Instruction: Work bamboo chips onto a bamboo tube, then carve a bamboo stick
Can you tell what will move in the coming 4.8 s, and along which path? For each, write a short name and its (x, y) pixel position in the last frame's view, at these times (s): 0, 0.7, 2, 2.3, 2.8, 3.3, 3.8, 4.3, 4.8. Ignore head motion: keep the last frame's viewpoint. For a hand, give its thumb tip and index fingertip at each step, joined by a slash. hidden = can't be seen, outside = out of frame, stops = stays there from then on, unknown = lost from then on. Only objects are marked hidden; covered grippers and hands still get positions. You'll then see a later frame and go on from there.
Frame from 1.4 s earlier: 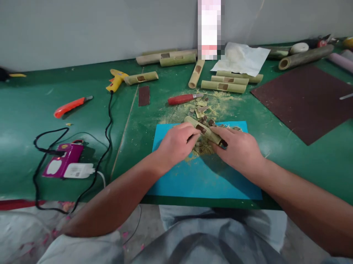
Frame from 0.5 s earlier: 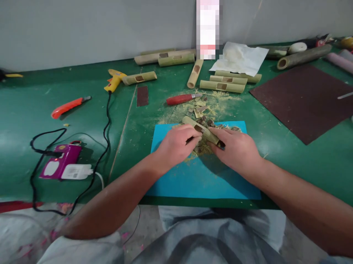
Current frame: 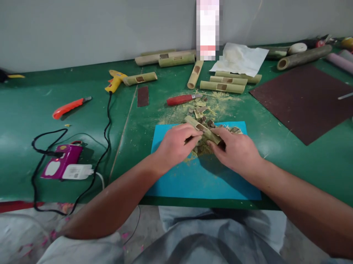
small folded piece of dark sandpaper: (190, 139) (192, 140) (187, 130) (189, 135) (186, 131) (186, 130) (186, 129) (186, 127) (189, 129)
left hand: (199, 134)/(202, 134) (200, 133)/(203, 133) (196, 128)/(199, 125) (200, 132)/(203, 130) (197, 130)/(199, 131) (200, 133)/(203, 132) (200, 132)/(203, 130) (196, 124)/(197, 128) (199, 127)/(200, 128)
right hand: (211, 142)/(211, 133) (211, 141)/(214, 137) (211, 139)/(214, 138) (210, 141)/(213, 139) (210, 140)/(214, 141) (210, 142)/(214, 141) (211, 140)/(215, 142) (210, 138)/(213, 140) (210, 137)/(213, 138)

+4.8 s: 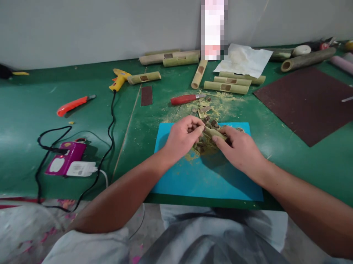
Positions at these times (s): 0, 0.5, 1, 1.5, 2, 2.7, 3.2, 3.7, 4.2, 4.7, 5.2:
small folded piece of dark sandpaper: (192, 129) (197, 129) (197, 135) (197, 138) hidden hidden (195, 140) stops
left hand: (203, 127)/(204, 128) (206, 130)/(206, 126) (207, 130)/(207, 133) (204, 130)/(204, 132) (204, 130)/(203, 134) (207, 135)/(206, 137) (205, 136)/(207, 134) stops

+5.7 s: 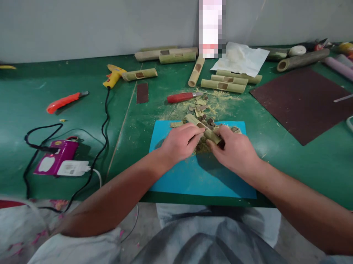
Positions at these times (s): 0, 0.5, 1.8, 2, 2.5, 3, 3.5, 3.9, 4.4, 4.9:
bamboo tube with a rectangular slot: (205, 130) (212, 123) (206, 130) (205, 130) (204, 128) (203, 129) (203, 133) (204, 132) (203, 134) (204, 127)
small folded piece of dark sandpaper: (193, 137) (191, 136) (193, 127) (191, 128) stops
left hand: (202, 134)/(205, 132) (201, 132)/(204, 132) (201, 127)/(203, 126) stops
right hand: (211, 141)/(215, 138) (216, 134)/(221, 131) (210, 138)/(212, 133) (209, 138)/(211, 134) (208, 138)/(211, 136) (207, 138)/(211, 136) (207, 139)/(209, 137) (207, 139)/(209, 136) (206, 140)/(209, 136) (208, 138)/(211, 135)

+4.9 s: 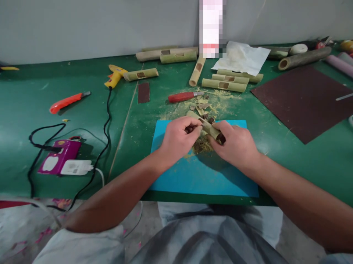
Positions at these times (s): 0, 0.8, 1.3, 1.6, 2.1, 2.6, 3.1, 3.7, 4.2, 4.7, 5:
bamboo tube with a rectangular slot: (206, 126) (207, 131) (207, 131) (219, 116) (227, 131) (227, 130) (222, 127) (214, 129) (215, 127) stops
small folded piece of dark sandpaper: (191, 128) (192, 128) (191, 128) (194, 130) (196, 124) (213, 134) (208, 129) (205, 128) stops
left hand: (201, 126)/(204, 129) (201, 126)/(203, 129) (201, 126)/(203, 128) (201, 129)/(204, 131) (196, 124)/(199, 124) (210, 134)/(215, 134) (210, 131)/(211, 129) (211, 128)/(213, 126) (211, 128)/(216, 116) (215, 127)/(217, 113) (215, 127)/(217, 110)
right hand: (210, 137)/(213, 134) (210, 138)/(212, 137) (210, 139)/(211, 134) (221, 126)/(224, 120) (228, 123)/(230, 123) (226, 125)/(228, 116) (221, 129)/(219, 112) (214, 131)/(208, 113) (215, 129)/(210, 110) stops

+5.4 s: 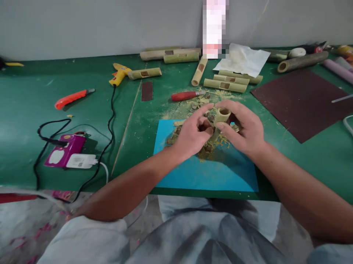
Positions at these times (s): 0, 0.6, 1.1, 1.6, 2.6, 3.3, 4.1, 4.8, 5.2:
bamboo tube with a rectangular slot: (219, 123) (220, 125) (225, 124) (225, 122) (228, 124) (228, 125) (227, 121) (222, 128) (227, 121)
small folded piece of dark sandpaper: (207, 127) (207, 128) (204, 131) (216, 131) hidden (215, 129) stops
left hand: (214, 129)/(215, 106) (214, 127)/(213, 105) (210, 133)/(210, 130) (216, 136)/(220, 133) (213, 142)/(234, 136) (211, 136)/(218, 132) (215, 138)/(220, 135) (215, 139)/(217, 138) (215, 138)/(218, 137)
right hand: (218, 126)/(212, 107) (219, 127)/(214, 109) (228, 125)/(223, 103) (228, 127)/(222, 105) (229, 129)/(224, 109) (228, 130)/(224, 109) (224, 126)/(223, 106) (222, 130)/(218, 113) (222, 127)/(219, 110)

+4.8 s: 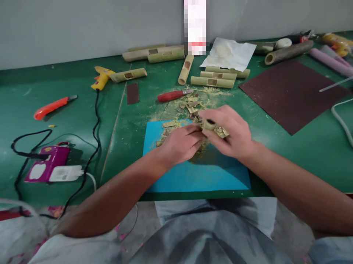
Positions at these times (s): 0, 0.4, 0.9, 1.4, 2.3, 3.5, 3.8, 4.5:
bamboo tube with a rectangular slot: (207, 127) (212, 119) (209, 125) (208, 125) (212, 118) (219, 122) (219, 123) (216, 125)
small folded piece of dark sandpaper: (206, 129) (205, 130) hidden hidden (206, 127) (202, 133) (202, 135) (203, 140)
left hand: (205, 138)/(208, 137) (204, 137)/(208, 135) (204, 137)/(207, 136) (204, 138)/(208, 136) (205, 136)/(212, 129) (204, 141)/(208, 141) unknown
right hand: (208, 129)/(200, 111) (209, 125)/(202, 108) (210, 127)/(201, 110) (208, 128)/(200, 110) (211, 122)/(205, 103) (217, 129)/(214, 106) (217, 130)/(215, 107) (215, 133)/(215, 108)

